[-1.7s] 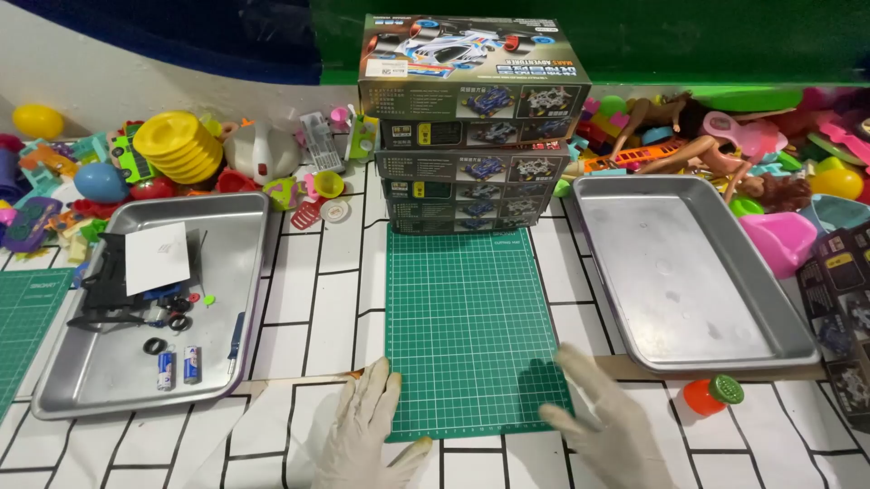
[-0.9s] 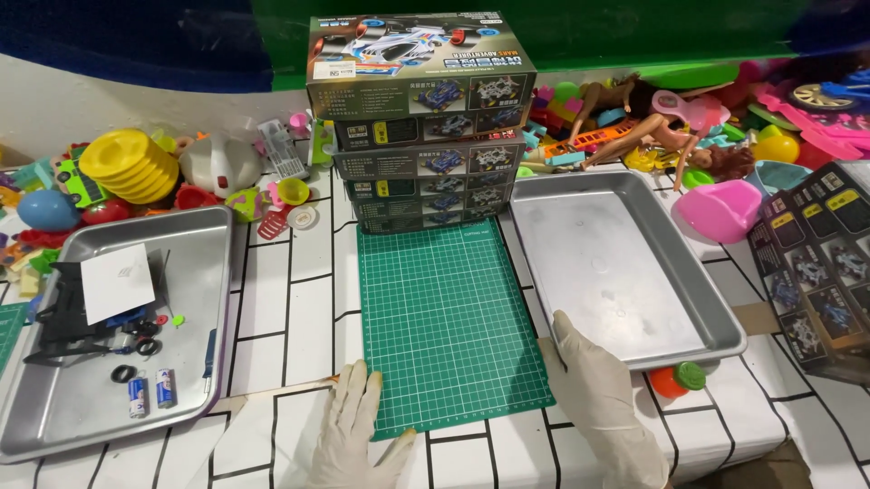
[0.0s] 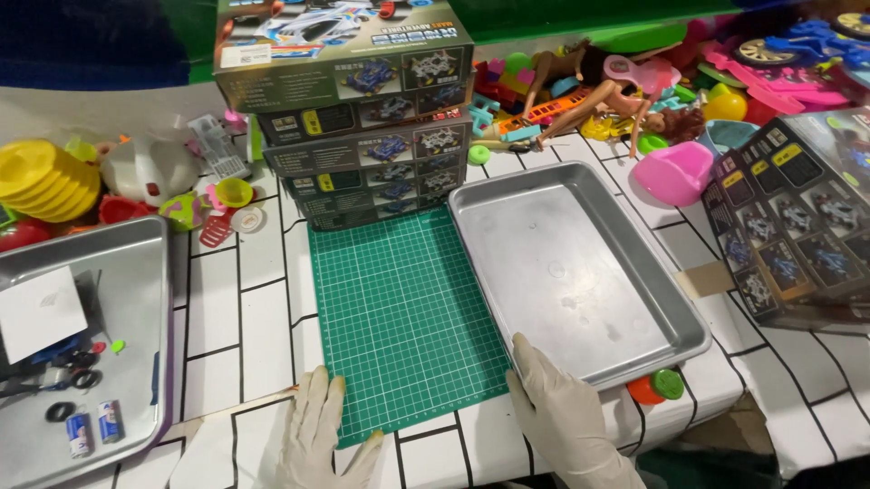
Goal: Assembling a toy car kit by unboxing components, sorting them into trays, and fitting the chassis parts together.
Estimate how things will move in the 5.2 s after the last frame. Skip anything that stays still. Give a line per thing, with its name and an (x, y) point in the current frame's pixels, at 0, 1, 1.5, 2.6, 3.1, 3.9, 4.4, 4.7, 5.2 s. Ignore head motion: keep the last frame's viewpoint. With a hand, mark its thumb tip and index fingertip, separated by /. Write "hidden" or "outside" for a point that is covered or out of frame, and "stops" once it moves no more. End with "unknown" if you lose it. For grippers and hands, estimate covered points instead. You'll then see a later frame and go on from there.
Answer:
orange toy bottle with green cap: (654, 387) (711, 391) (663, 221) (654, 226) stops
kit box lid with white and blue car picture: (345, 48) (345, 48) (345, 48) (345, 48) (345, 48) (345, 48) (332, 31) (329, 32) (322, 35)
kit box with white and red car picture: (362, 114) (362, 114) (362, 114) (362, 114) (362, 114) (362, 114) (354, 113) (347, 118) (339, 119)
dark car kit box: (370, 149) (370, 149) (370, 149) (370, 149) (370, 149) (370, 149) (362, 150) (358, 155) (351, 158)
left hand: (383, 432)/(339, 378) (371, 431)/(341, 385) (375, 437)/(340, 388) (331, 230)/(310, 228) (327, 216)/(307, 218) (322, 218)/(306, 220) (189, 43)/(184, 31) (193, 28)/(222, 4) (185, 58)/(232, 56)
right hand: (513, 373)/(517, 339) (697, 397)/(715, 377) (649, 223)/(669, 230) (427, 208)/(442, 164) (418, 191)/(435, 160) (429, 199)/(451, 153) (476, 14)/(471, 18) (466, 30)/(455, 23) (473, 9)/(477, 21)

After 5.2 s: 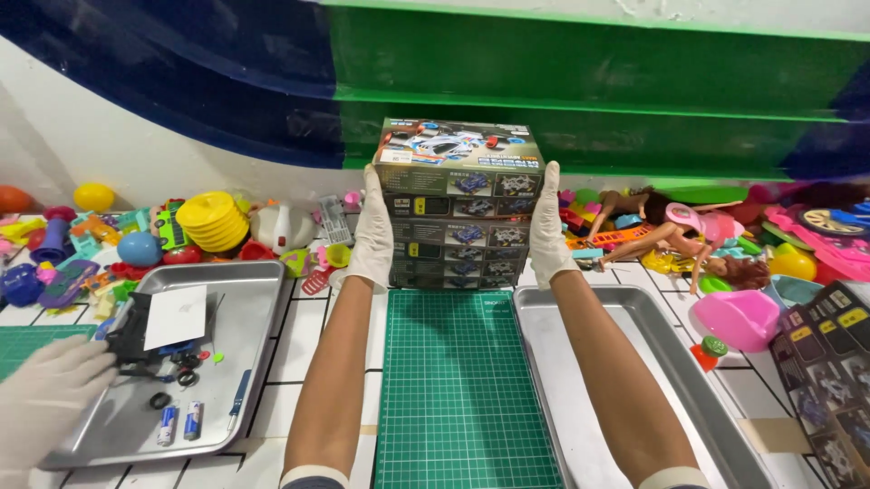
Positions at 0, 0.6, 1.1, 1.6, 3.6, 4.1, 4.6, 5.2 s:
kit box lid with white and blue car picture: (458, 155) (468, 155) (405, 215) (340, 361) (280, 363) (329, 331) (504, 338) (637, 356)
kit box with white and red car picture: (459, 206) (468, 213) (424, 296) (411, 409) (295, 376) stops
dark car kit box: (459, 234) (468, 243) (434, 322) (429, 413) (372, 382) stops
left hand: (377, 157)/(394, 158) (376, 152)/(402, 146) (232, 298)/(237, 260) outside outside/(111, 389) (325, 421)/(256, 412) (518, 438)/(436, 373) (694, 473)/(604, 373)
right hand: (563, 154)/(562, 160) (564, 157)/(571, 157) (522, 228)/(492, 218) (437, 263)/(433, 249) (292, 338)/(338, 288) (366, 305)/(377, 270) (549, 311)/(538, 290) (663, 328)/(671, 318)

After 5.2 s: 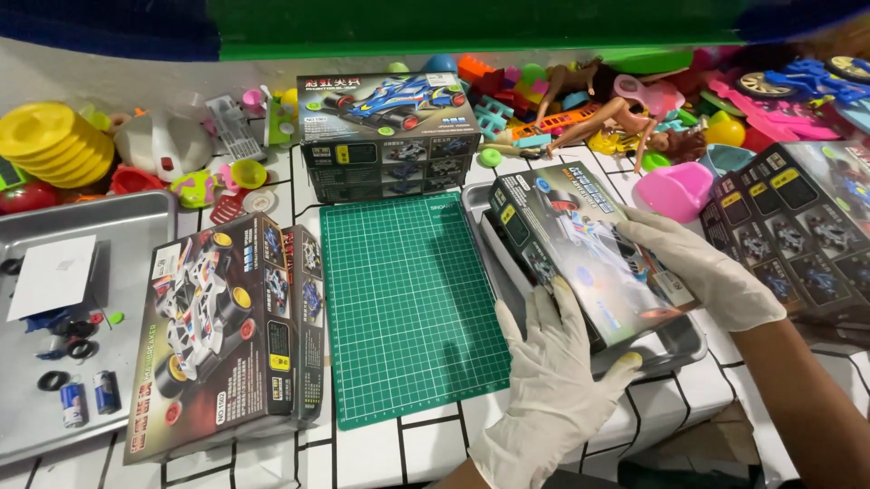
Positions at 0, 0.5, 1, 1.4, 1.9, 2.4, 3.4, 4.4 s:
kit box lid with white and blue car picture: (591, 255) (710, 253) (460, 342) (425, 368) (428, 362) (423, 361) (380, 373) (419, 314)
grey cardboard box base: (523, 278) (523, 278) (523, 278) (569, 273) (575, 260) (617, 152) (471, 360) (425, 307)
car sticker sheet: hidden hidden hidden (588, 323) (582, 303) (575, 279) stops
black toy car chassis: hidden (612, 286) (612, 286) (578, 284) (573, 287) (566, 293) stops
red toy car body shell: hidden hidden (573, 246) (562, 243) (541, 242) (508, 239) stops
left hand: (644, 359)/(558, 278) (549, 315)/(559, 235) (407, 408)/(371, 332) (355, 462)/(333, 411) (386, 424)/(348, 381) (372, 420)/(344, 375) (350, 408)/(329, 352) (401, 420)/(361, 385)
right hand: (619, 224)/(624, 210) (741, 208)/(720, 161) (584, 321)/(549, 287) (630, 254)/(614, 249) (540, 290)/(544, 277) (648, 192)/(638, 170) (525, 319)/(484, 294) (465, 276)/(459, 253)

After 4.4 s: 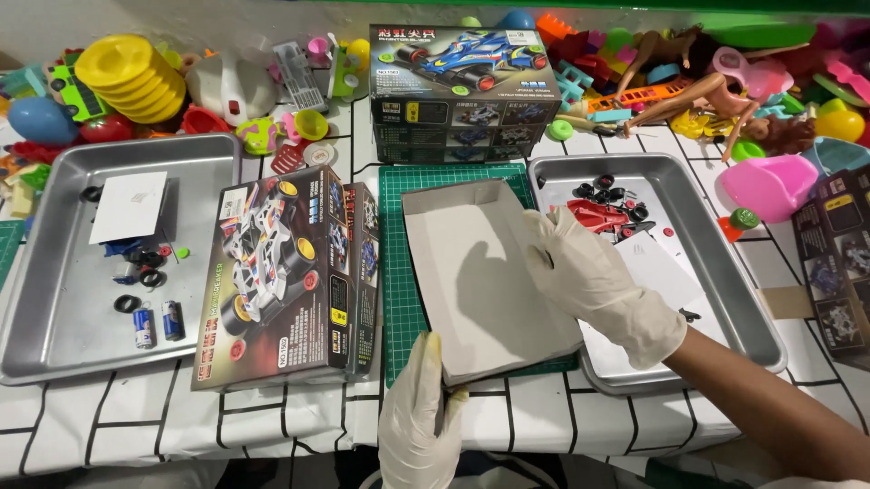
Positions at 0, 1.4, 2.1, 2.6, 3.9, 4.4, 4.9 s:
silver metal tray: (650, 269) (650, 269) (650, 269) (650, 269) (689, 280) (692, 276) (664, 273)
kit box lid with white and blue car picture: (483, 285) (493, 268) (500, 278) (478, 266) (473, 305) (484, 313) hidden
grey cardboard box base: (485, 278) (492, 266) (499, 275) (478, 263) (473, 302) (484, 310) hidden
car sticker sheet: (659, 272) (649, 258) (513, 271) (460, 287) (459, 318) (463, 318) hidden
left hand: (454, 388)/(425, 349) (450, 380)/(453, 364) (459, 376)/(458, 359) (450, 378)/(433, 342) (534, 419)/(469, 396) (496, 405)/(478, 419) unknown
right hand: (533, 251)/(528, 227) (643, 289)/(658, 271) (555, 267)/(551, 249) (504, 349)/(512, 351) (592, 293)/(616, 293) (590, 293)/(597, 274) (561, 305)/(579, 304)

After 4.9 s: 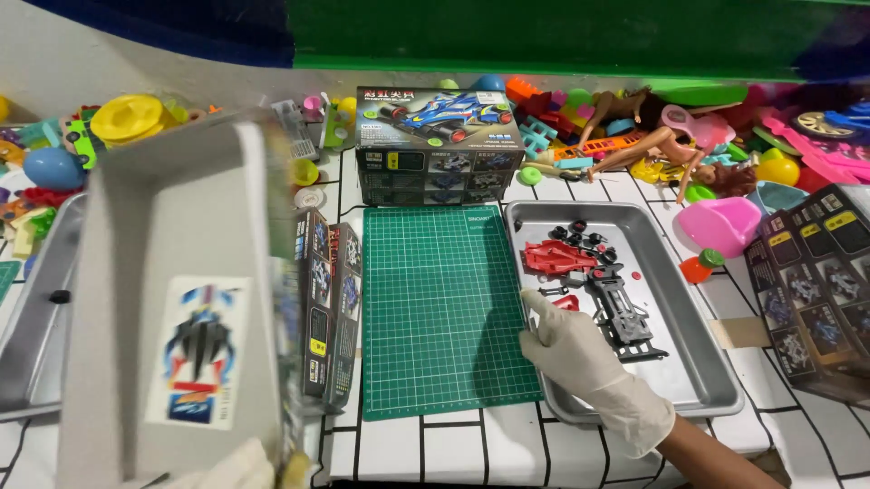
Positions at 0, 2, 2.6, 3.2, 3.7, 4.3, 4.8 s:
silver metal tray: (618, 306) (611, 297) (611, 297) (611, 297) (603, 288) (622, 288) (622, 288)
kit box with white and red car picture: (313, 306) (313, 306) (311, 322) (312, 324) (317, 318) stops
dark car kit box: (345, 315) (345, 315) (336, 333) (336, 334) (340, 323) stops
right hand: (527, 338)/(543, 336) (340, 237)/(351, 223) (315, 209)/(308, 221) (305, 215)/(305, 232) (487, 299)/(499, 253) (489, 414)/(500, 344) (498, 421)/(512, 348)

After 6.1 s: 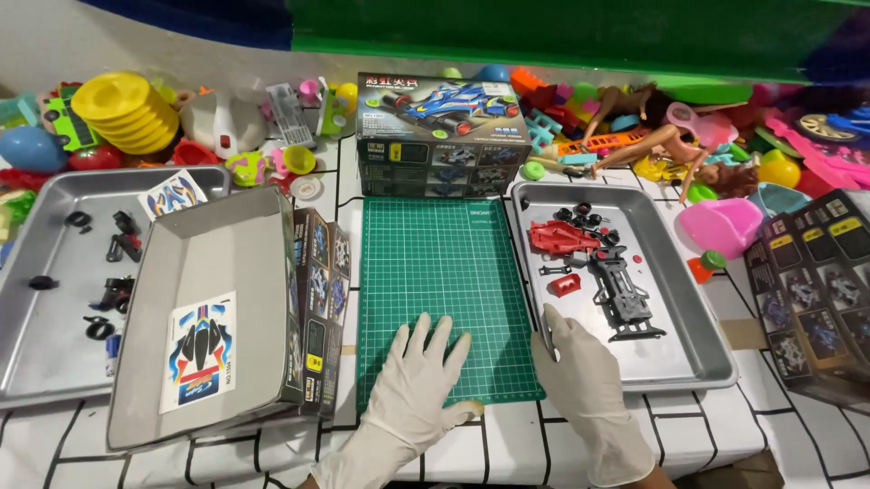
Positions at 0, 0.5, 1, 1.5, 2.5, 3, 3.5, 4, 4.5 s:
black toy car chassis: (623, 295) (623, 295) (630, 276) (642, 306) (658, 233) (518, 301) (472, 327) (461, 326) (468, 320)
left hand: (480, 410)/(464, 334) (490, 417)/(462, 325) (508, 437)/(488, 340) (573, 418)/(572, 368) (541, 417)/(528, 342) (491, 384)/(446, 309) (471, 386)/(456, 358) (458, 386)/(443, 360) (455, 379)/(443, 350)
right hand: (538, 334)/(548, 304) (539, 335)/(546, 306) (594, 310)/(611, 271) (632, 292)/(633, 273) (651, 265)/(664, 194) (504, 331)/(529, 338) (558, 283)/(549, 266) (619, 223)/(607, 215) (617, 211)/(610, 218)

